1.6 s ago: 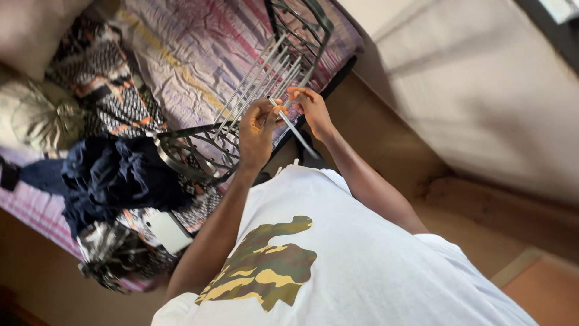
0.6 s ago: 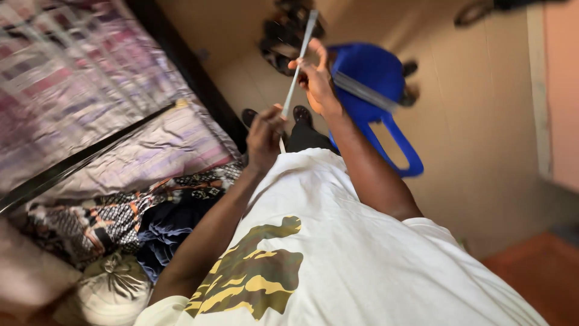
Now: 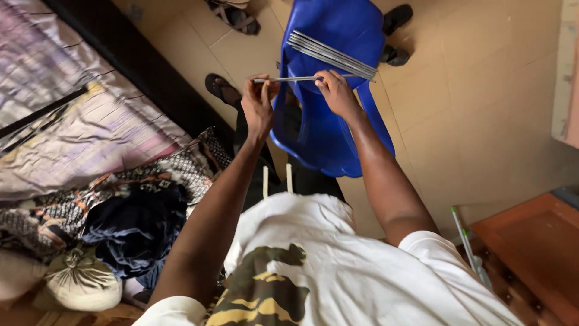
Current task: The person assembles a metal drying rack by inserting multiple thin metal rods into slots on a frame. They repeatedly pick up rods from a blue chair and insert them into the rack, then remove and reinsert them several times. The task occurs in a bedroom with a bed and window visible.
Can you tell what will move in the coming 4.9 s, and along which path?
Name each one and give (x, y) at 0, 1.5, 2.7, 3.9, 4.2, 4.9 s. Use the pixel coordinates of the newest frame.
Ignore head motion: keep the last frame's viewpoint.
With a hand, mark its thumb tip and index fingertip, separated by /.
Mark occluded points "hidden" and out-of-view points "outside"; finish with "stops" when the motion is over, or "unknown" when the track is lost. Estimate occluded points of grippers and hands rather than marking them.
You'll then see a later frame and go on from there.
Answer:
black-framed metal rack: (32, 100) (32, 100) outside outside outside outside
left hand: (266, 83)/(265, 76) (233, 132)/(226, 114) outside outside outside outside
right hand: (318, 79)/(317, 76) (237, 82)/(237, 77) outside outside outside outside

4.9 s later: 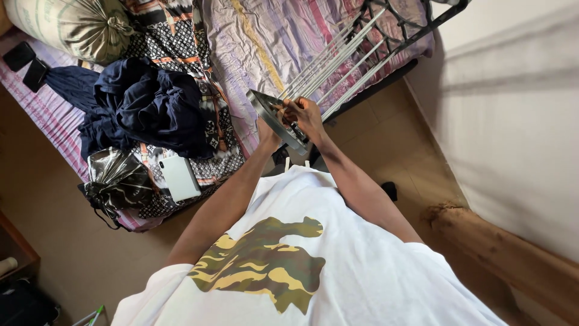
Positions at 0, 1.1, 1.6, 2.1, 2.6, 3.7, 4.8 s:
black-framed metal rack: (342, 62) (341, 67) (331, 58) (334, 64) (337, 61) (343, 46) (346, 59)
thin silver metal rod: (337, 57) (336, 62) (332, 55) (324, 62) (328, 62) (335, 44) (336, 51)
left hand: (282, 111)/(283, 112) (282, 114)/(281, 108) (274, 102)/(274, 97) (268, 107)/(272, 101) (275, 113)/(275, 102) (279, 95)/(281, 98) (274, 100)/(273, 99)
right hand: (288, 101)/(289, 108) (289, 102)/(289, 110) (292, 100)/(290, 98) (276, 114)/(272, 107) (285, 102)/(278, 100) (288, 86)/(284, 90) (284, 92)/(280, 95)

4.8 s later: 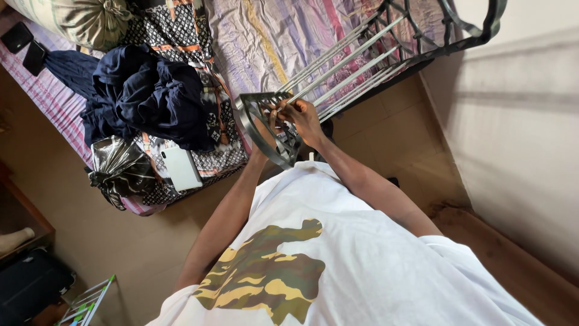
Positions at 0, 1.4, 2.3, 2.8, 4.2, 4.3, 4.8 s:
black-framed metal rack: (353, 74) (347, 75) (322, 94) (322, 94) (312, 82) (310, 83) (322, 79)
thin silver metal rod: (344, 62) (338, 64) (326, 103) (331, 107) (343, 68) (341, 69) (331, 79)
left hand: (274, 110)/(275, 108) (266, 108)/(265, 101) (222, 142)/(212, 143) (329, 180)/(335, 175) (401, 25)/(398, 23) (398, 24)/(394, 29) (388, 20)/(390, 12)
right hand: (286, 104)/(281, 105) (297, 90)/(294, 87) (329, 113)/(320, 106) (386, 87)/(374, 81) (417, 12)/outside (417, 11)/(411, 2) (426, 6)/outside

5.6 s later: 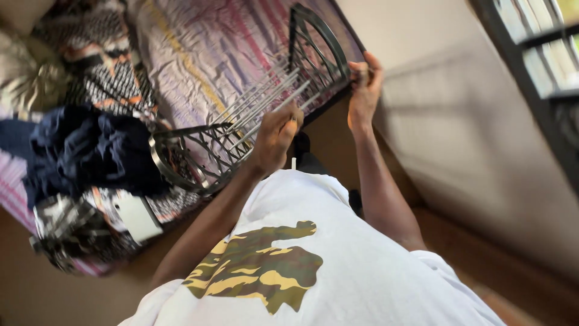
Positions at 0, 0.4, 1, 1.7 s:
black-framed metal rack: (258, 110) (256, 93) stops
thin silver metal rod: (271, 115) (285, 230) outside (284, 313)
left hand: (293, 124)/(292, 131) (236, 298)/(244, 270) (282, 296)/(288, 295) (272, 315)/(281, 309)
right hand: (362, 67)/(365, 57) (327, 205)/(308, 204) outside/(329, 325) (286, 320)/(284, 313)

